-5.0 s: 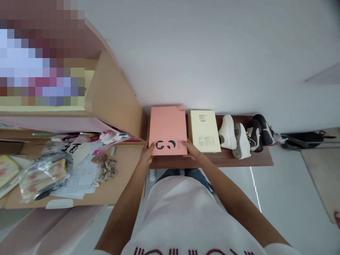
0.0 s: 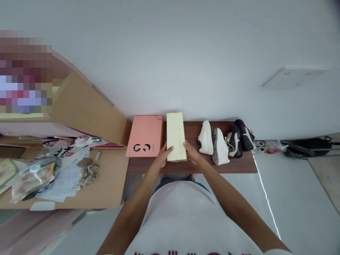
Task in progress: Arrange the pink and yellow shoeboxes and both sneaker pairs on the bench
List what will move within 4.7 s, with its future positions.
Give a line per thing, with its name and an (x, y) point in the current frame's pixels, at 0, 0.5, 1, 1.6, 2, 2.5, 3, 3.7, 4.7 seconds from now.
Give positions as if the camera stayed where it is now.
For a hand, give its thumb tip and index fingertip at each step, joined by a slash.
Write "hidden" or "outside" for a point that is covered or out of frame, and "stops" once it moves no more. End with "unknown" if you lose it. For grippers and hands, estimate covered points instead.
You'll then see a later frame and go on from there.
pale yellow shoebox: (176, 137) (180, 138) (184, 139) (184, 136) (180, 135) (180, 137) (179, 137) (179, 136) (176, 135)
left hand: (173, 147)/(173, 142) (177, 150)/(173, 142) (173, 145)/(175, 147) (173, 146)/(176, 148) (171, 146)/(171, 147) (171, 145)/(168, 144) (170, 145)/(168, 144) (169, 144)/(164, 140) (206, 152)/(201, 147)

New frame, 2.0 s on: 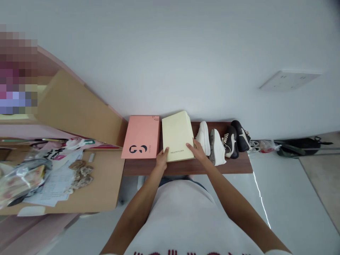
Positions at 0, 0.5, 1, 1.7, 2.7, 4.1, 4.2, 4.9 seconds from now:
white sneaker: (203, 137) (203, 137) (203, 137) (203, 137) (202, 138) (197, 133) stops
white sneaker: (217, 147) (217, 147) (217, 147) (217, 147) (215, 147) (210, 133) stops
left hand: (168, 148)/(169, 148) (168, 147)/(165, 145) (168, 146)/(165, 145) (166, 145)/(161, 141) (204, 153)/(199, 148) (205, 147)/(204, 145) (204, 147)/(203, 145) (201, 148)/(200, 147)

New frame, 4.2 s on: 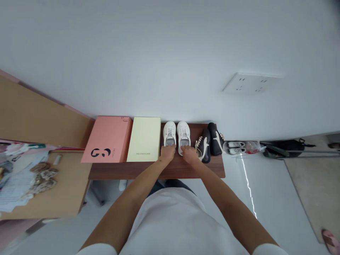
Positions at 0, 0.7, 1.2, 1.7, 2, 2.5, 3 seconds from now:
black sneaker with white stripe: (203, 145) (203, 145) (203, 145) (204, 145) (204, 144) (201, 139) (202, 137)
left hand: (173, 152)/(174, 150) (171, 153)/(172, 151) (180, 148)/(178, 147) (201, 162)/(199, 155) (206, 163)/(203, 160) (207, 155)/(205, 152) (207, 153)/(206, 151)
right hand: (183, 153)/(182, 152) (182, 156)/(181, 154) (187, 148)/(188, 147) (218, 150)/(224, 146) (215, 154)/(217, 150) (215, 153)/(215, 151) (213, 153)/(214, 150)

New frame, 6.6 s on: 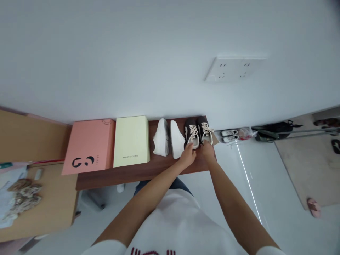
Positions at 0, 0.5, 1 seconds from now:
left hand: (191, 153)/(192, 145) (191, 142)/(192, 144) (150, 157)/(145, 148)

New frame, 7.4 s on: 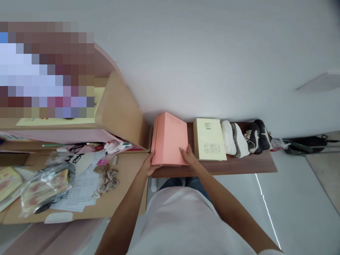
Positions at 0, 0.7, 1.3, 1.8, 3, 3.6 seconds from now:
pink shoebox: (170, 140) (166, 138) (177, 139) (179, 137) (171, 138) (171, 139)
left hand: (155, 152)/(159, 151) (164, 153)/(159, 147) (161, 147)/(161, 146) (166, 145)/(167, 147) (157, 148)/(155, 143) (156, 147)/(152, 141)
right hand: (181, 147)/(185, 145) (173, 150)/(176, 143) (189, 148)/(193, 141) (187, 147)/(194, 140) (180, 150)/(181, 145) (183, 149)/(186, 142)

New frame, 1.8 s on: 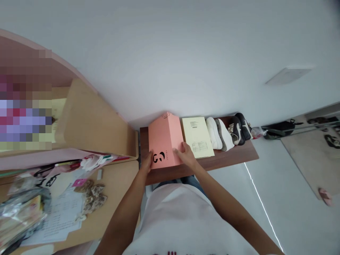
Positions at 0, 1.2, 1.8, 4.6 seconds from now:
pink shoebox: (166, 140) (157, 142) (158, 142) (160, 141)
left hand: (153, 150)/(155, 152) (144, 155)/(142, 149) (143, 154)/(139, 148) (188, 149)/(186, 147)
right hand: (174, 150)/(181, 141) (169, 153)/(169, 147) (171, 151)/(174, 144) (205, 145)/(199, 142)

